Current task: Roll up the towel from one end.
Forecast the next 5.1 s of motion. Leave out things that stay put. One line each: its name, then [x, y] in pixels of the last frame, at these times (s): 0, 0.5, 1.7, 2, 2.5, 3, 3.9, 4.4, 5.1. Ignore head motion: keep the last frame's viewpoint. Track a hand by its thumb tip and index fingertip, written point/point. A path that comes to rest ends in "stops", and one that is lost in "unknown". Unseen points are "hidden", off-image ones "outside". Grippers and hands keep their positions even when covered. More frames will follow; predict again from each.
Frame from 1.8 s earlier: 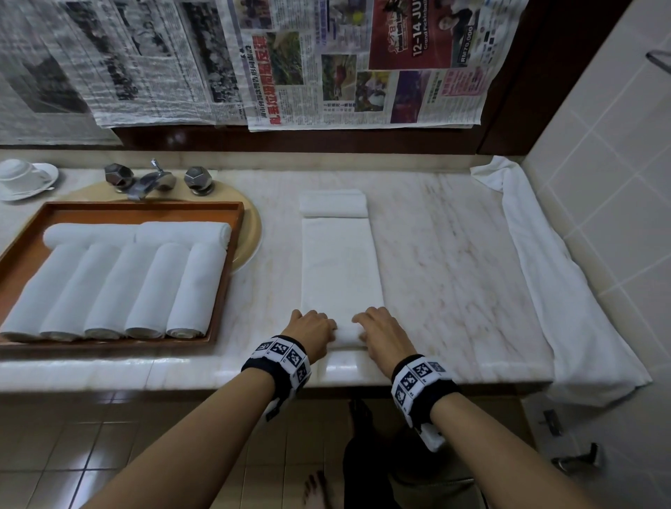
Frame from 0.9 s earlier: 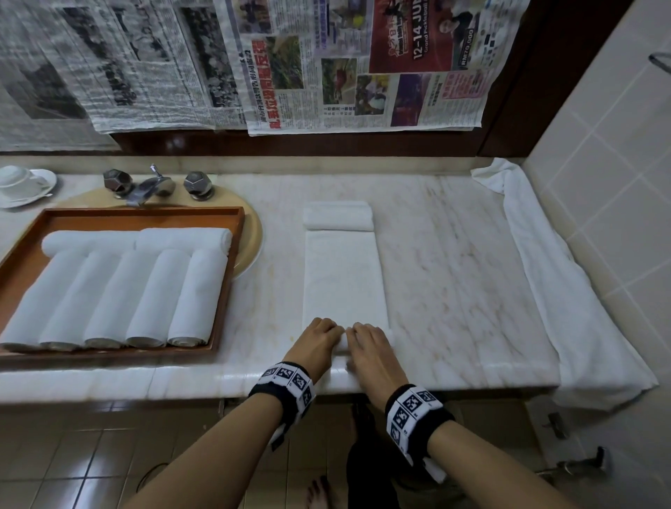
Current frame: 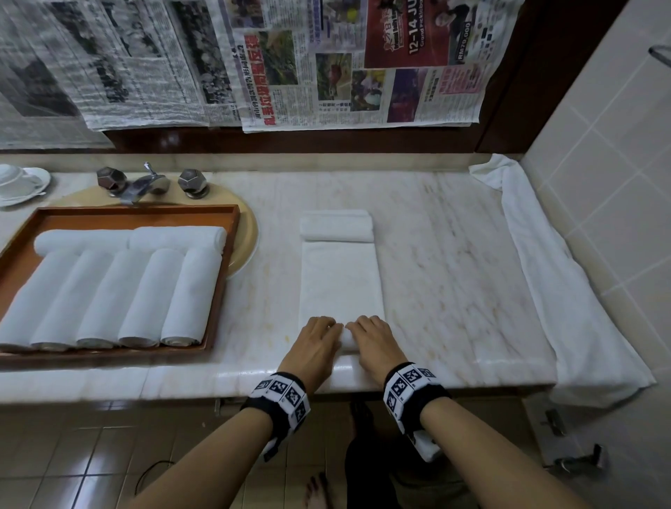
left hand: [333, 341]/[338, 332] [326, 332]/[340, 322] [325, 333]/[340, 319] [328, 360]/[341, 332] [327, 345]/[342, 318] [331, 329]/[345, 307] [333, 320]/[341, 309] [340, 332]/[342, 325] [335, 319]/[343, 310]
right hand: [362, 341]/[346, 331] [359, 355]/[349, 329] [366, 362]/[355, 327] [362, 337]/[349, 321] [365, 328]/[350, 318] [375, 337]/[356, 311] [359, 294]/[357, 282] [362, 322]/[354, 311] [361, 332]/[353, 316]

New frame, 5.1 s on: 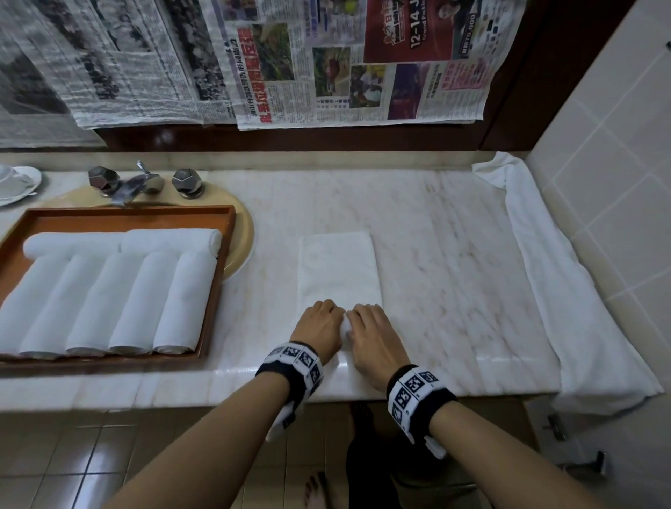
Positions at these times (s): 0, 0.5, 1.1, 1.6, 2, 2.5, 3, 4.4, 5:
white hand towel: [340, 290] [339, 296] [342, 289] [344, 279] [342, 267] [344, 251] [346, 248] [171, 205] [179, 210]
left hand: [333, 325]/[341, 315] [337, 336]/[341, 324] [323, 342]/[337, 312] [327, 308]/[340, 286] [324, 319]/[331, 275] [334, 288]/[333, 252] [341, 279]/[333, 241] [177, 220]/[179, 214] [183, 221]/[189, 216]
right hand: [360, 339]/[352, 322] [355, 320]/[347, 311] [359, 306]/[350, 297] [361, 305]/[351, 294] [354, 274]/[345, 267] [354, 300]/[348, 257] [345, 278]/[350, 241] [200, 248]/[209, 247] [203, 248]/[212, 253]

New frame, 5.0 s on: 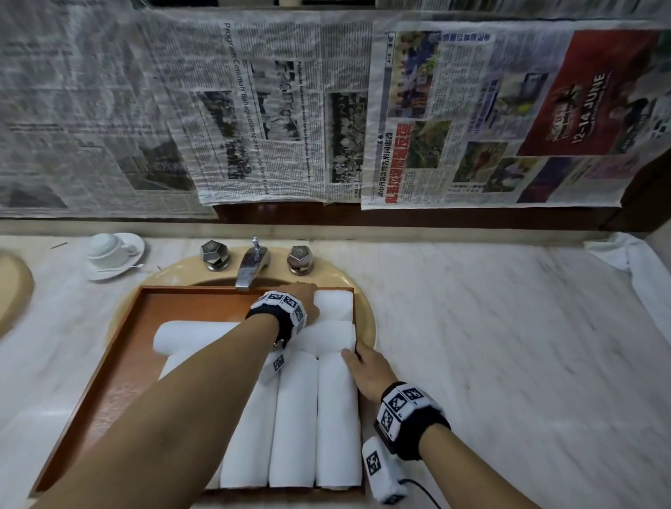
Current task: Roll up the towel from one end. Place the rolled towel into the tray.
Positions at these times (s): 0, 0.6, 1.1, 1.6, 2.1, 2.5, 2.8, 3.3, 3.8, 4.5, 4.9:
white hand towel: [323, 305] [320, 307] [355, 314] stops
white hand towel with small label: [647, 275] [647, 275] [647, 275] outside outside outside outside outside outside outside outside
left hand: [311, 309]/[311, 300] [319, 302]/[328, 285] [638, 373]/[662, 380] outside outside outside unknown
right hand: [345, 347]/[345, 347] [353, 345]/[350, 347] [668, 409]/[660, 392] outside outside outside unknown

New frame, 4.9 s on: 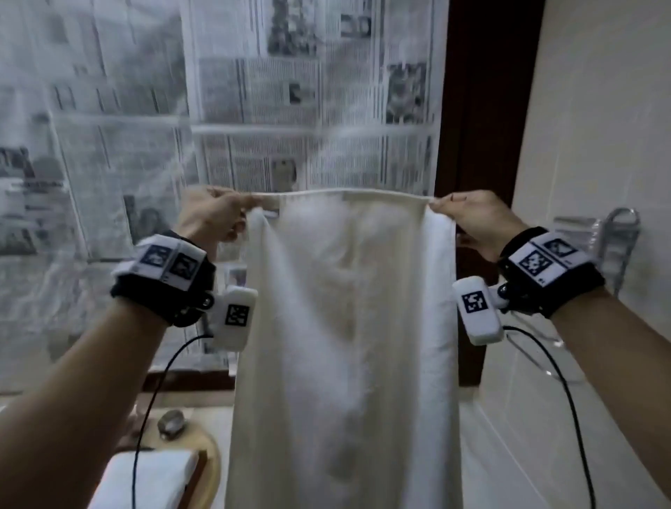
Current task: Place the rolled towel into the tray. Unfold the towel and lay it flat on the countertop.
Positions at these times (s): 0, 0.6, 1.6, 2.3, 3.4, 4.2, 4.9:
white hand towel with small label: [346, 357] outside outside outside outside outside outside
left hand: [269, 198]/[261, 207] [304, 477]/[292, 459] outside outside outside [330, 501]/[311, 486] [324, 450]/[306, 448]
right hand: [429, 204]/[427, 214] [382, 483]/[395, 455] outside outside outside outside/[387, 486] [383, 467]/[396, 447]

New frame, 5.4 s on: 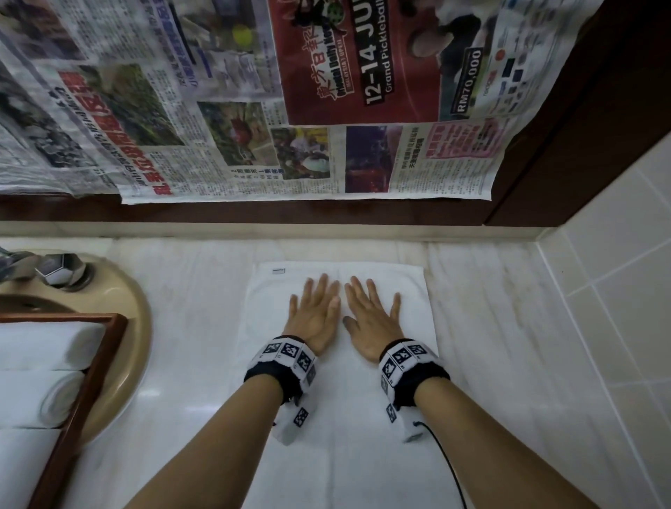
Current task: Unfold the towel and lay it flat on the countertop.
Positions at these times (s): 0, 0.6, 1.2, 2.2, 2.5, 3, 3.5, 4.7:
white hand towel with small label: [342, 383] [338, 379] [336, 422] [337, 416] stops
left hand: [333, 297]/[327, 275] [282, 291]/[278, 268] [253, 365]/[236, 339] outside/[291, 497] outside [326, 508]/[319, 455] [331, 357]/[327, 333] [315, 317]/[299, 310]
right hand: [348, 314]/[353, 281] [381, 293]/[391, 266] [394, 366]/[414, 334] outside/[364, 503] outside outside/[345, 456] [342, 366]/[338, 332] [364, 270]/[363, 267]

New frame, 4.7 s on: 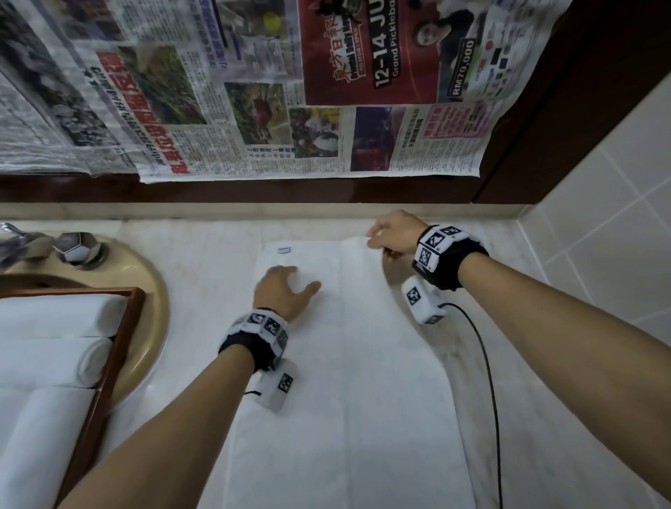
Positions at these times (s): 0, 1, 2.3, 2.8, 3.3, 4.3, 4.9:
white hand towel with small label: [344, 373] [306, 376] [304, 372] [304, 373] [294, 392] [294, 412] [293, 424]
left hand: [326, 284]/[309, 280] [275, 323]/[268, 337] [243, 322]/[244, 341] [245, 322]/[245, 342] [250, 322]/[242, 341] outside outside
right hand: [368, 241]/[367, 239] [292, 230]/[288, 236] [289, 241]/[282, 240] [278, 301]/[261, 276] [300, 311]/[293, 278] outside/[334, 403] [338, 501]/[332, 435]

